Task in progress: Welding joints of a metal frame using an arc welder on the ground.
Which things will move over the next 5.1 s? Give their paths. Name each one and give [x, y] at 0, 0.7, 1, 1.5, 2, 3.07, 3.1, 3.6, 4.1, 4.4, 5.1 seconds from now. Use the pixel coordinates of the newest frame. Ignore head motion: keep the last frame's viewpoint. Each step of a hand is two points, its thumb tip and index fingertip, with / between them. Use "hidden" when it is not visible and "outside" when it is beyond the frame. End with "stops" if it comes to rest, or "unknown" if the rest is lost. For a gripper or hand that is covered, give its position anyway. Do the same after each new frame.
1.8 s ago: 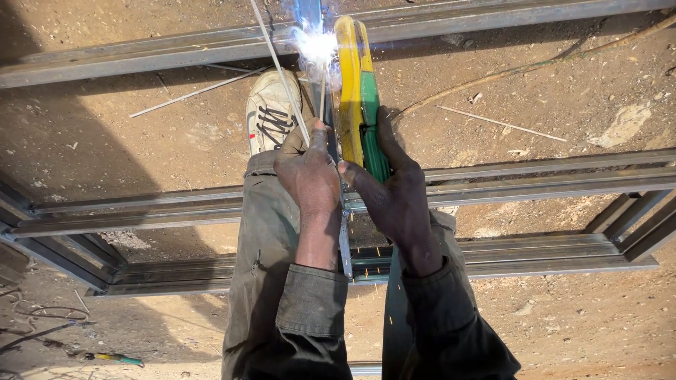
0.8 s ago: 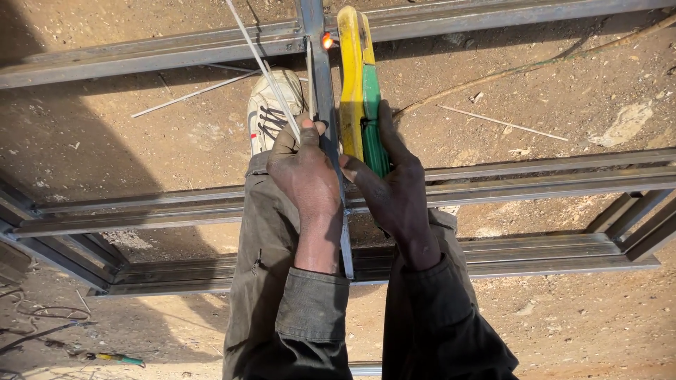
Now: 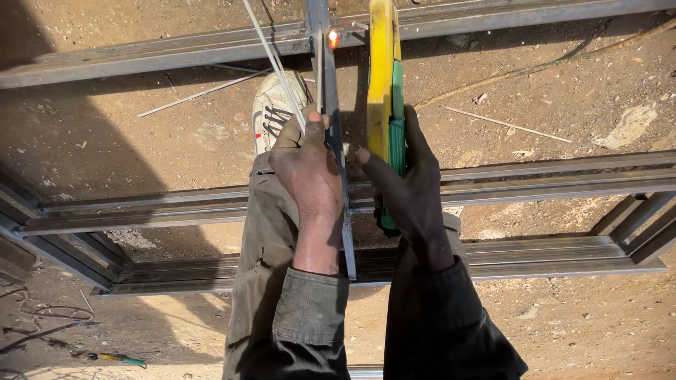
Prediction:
yellow and green electrode holder: [386, 100] [552, 180] [598, 212] [586, 225] [599, 244] [529, 296] [523, 298] [485, 268] [474, 261] [471, 262] [460, 261]
long welding electrode: [271, 58] [421, 122] [464, 165] [473, 196] [480, 196] [458, 182] [448, 181] [421, 151] [408, 145] [405, 145] [403, 156]
bunch of short welding rods: [320, 76] [438, 127] [464, 156] [499, 197] [507, 197] [386, 191] [386, 191] [396, 187] [402, 187] stops
left hand: [314, 114]/[317, 108] [395, 153]/[397, 137] [428, 174]/[419, 185] [468, 194]/[468, 197] [475, 196]/[474, 198] [385, 209]/[400, 220] [385, 208]/[400, 223] [404, 206]/[402, 199] [410, 209]/[411, 206] stops
right hand: [350, 150]/[393, 95] [518, 220]/[538, 210] [554, 242]/[567, 235] [562, 267]/[577, 246] [576, 280]/[576, 273] [498, 308]/[530, 270] [493, 310]/[530, 258] [458, 274]/[484, 270] [449, 269]/[474, 248] [447, 270]/[472, 247] [436, 274]/[465, 255]

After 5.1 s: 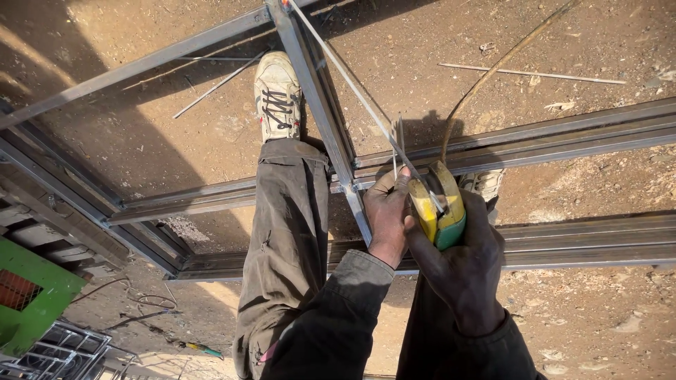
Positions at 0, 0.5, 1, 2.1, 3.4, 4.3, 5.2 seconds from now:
yellow and green electrode holder: [438, 208] [435, 206] [439, 209] [440, 208] [446, 209] [463, 216] [461, 215]
long welding electrode: [359, 95] [360, 99] [360, 99] [360, 101] [362, 92] [375, 93] [366, 97]
bunch of short welding rods: [398, 151] [400, 151] [401, 150] [404, 147] [406, 147] [308, 74] [290, 64]
left hand: [406, 171]/[410, 168] [406, 175]/[409, 169] [408, 173]/[411, 167] [415, 180]/[412, 165] [414, 173]/[416, 166] [319, 99]/[317, 93] [297, 86]/[304, 82]
right hand: [410, 222]/[446, 202] [407, 223]/[441, 199] [412, 226]/[447, 202] [413, 225]/[449, 201] [418, 224]/[452, 204] [431, 226]/[463, 201] [427, 227]/[460, 198]

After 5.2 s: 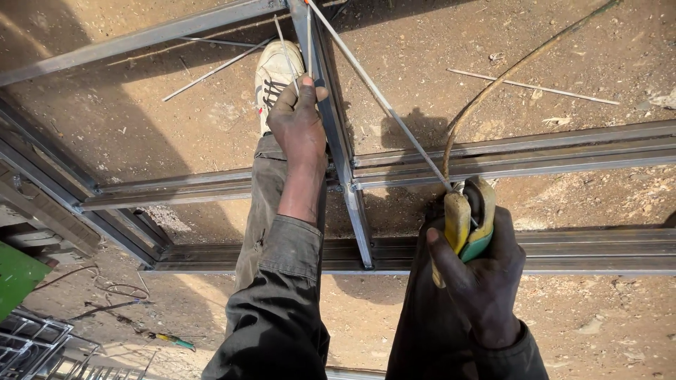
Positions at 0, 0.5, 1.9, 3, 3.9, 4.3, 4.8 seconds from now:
yellow and green electrode holder: [468, 224] [471, 220] [484, 207] stops
long welding electrode: [380, 97] [382, 94] [383, 87] [388, 85] [388, 87] [395, 86] [389, 86]
right hand: [433, 233]/[467, 206] [438, 231]/[473, 196] [453, 213]/[473, 183] [447, 222]/[487, 172] [450, 222]/[481, 184] [453, 220]/[480, 192] [449, 220]/[480, 183]

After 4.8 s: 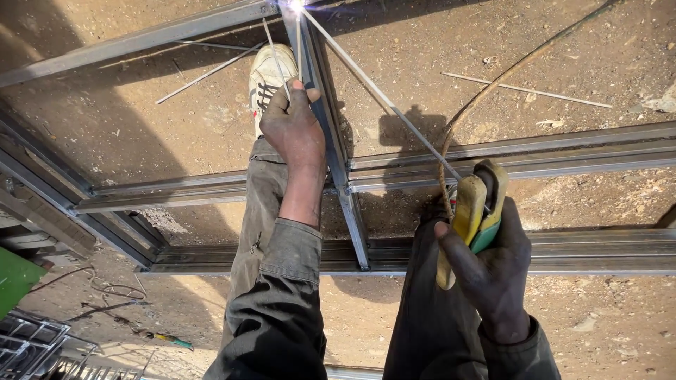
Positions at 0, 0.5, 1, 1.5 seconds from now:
long welding electrode: [382, 95] [387, 91] [381, 92] [399, 88]
left hand: [296, 83]/[300, 80] [293, 83]/[301, 79] [292, 84]/[307, 83] [287, 81]/[313, 86]
right hand: [442, 228]/[473, 191] [446, 226]/[478, 192] [441, 224]/[471, 186] [447, 226]/[497, 171]

